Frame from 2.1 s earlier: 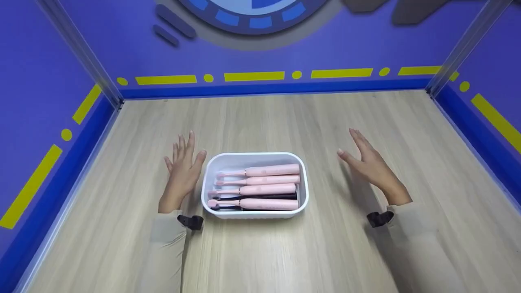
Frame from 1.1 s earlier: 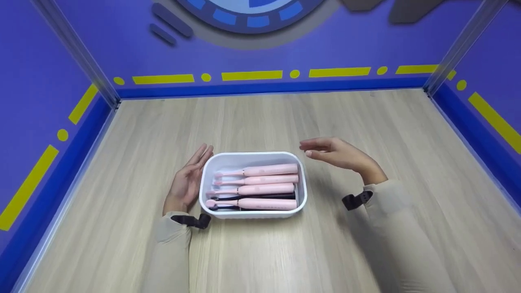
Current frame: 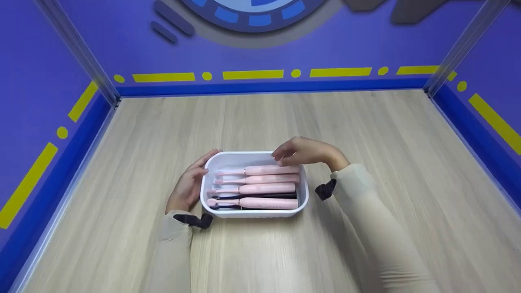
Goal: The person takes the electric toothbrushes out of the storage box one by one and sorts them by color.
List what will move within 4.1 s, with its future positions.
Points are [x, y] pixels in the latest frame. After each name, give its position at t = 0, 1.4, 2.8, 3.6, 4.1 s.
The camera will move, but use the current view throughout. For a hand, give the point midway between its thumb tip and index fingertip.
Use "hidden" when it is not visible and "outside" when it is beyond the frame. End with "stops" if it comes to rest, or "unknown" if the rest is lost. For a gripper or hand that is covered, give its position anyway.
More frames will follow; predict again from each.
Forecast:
pink electric toothbrush: [259, 170] [259, 170] [257, 162] [265, 138] [284, 119]
right hand: [281, 164] [279, 175] [275, 169] [282, 151] [294, 135]

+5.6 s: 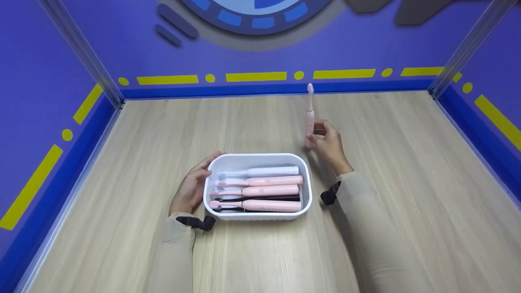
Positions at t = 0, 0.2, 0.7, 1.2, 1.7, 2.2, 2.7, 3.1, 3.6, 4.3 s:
right hand: [312, 133] [314, 133] [313, 133] [314, 134] [314, 134] [317, 133] [324, 133] [325, 132] [304, 144] [284, 185]

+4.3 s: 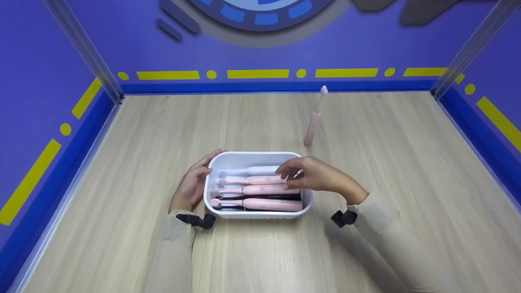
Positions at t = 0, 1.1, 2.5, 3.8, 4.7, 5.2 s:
pink electric toothbrush: [257, 203] [258, 204] [257, 204] [255, 191] [260, 166] [268, 148]
right hand: [285, 184] [282, 207] [287, 204] [282, 201] [280, 178] [285, 164]

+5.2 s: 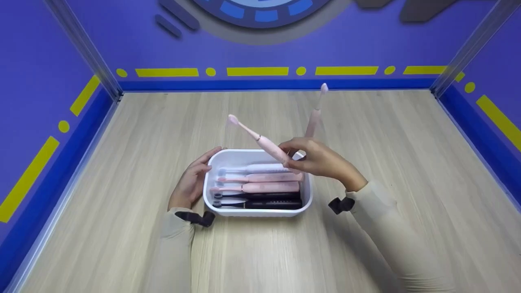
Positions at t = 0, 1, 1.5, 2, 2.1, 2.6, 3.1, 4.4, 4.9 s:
pink electric toothbrush: [268, 146] [301, 115] [320, 111] [328, 111] [329, 111] [330, 112] [330, 112] [325, 116] [325, 116]
right hand: [285, 162] [306, 135] [320, 130] [326, 128] [326, 129] [328, 128] [330, 128] [324, 132] [325, 131]

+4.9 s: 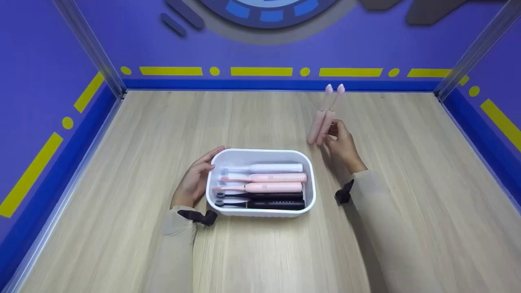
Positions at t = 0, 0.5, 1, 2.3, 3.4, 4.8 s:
right hand: [328, 133] [329, 131] [332, 128] [332, 135] [296, 160] [282, 174]

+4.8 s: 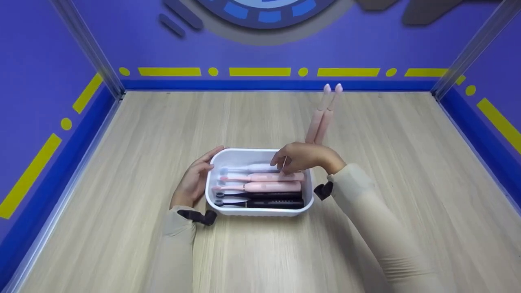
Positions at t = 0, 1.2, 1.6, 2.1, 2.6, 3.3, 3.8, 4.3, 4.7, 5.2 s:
pink electric toothbrush: [263, 177] [264, 177] [264, 178] [264, 177] [263, 178] [264, 178] [265, 178] [264, 176] [264, 171] [265, 164]

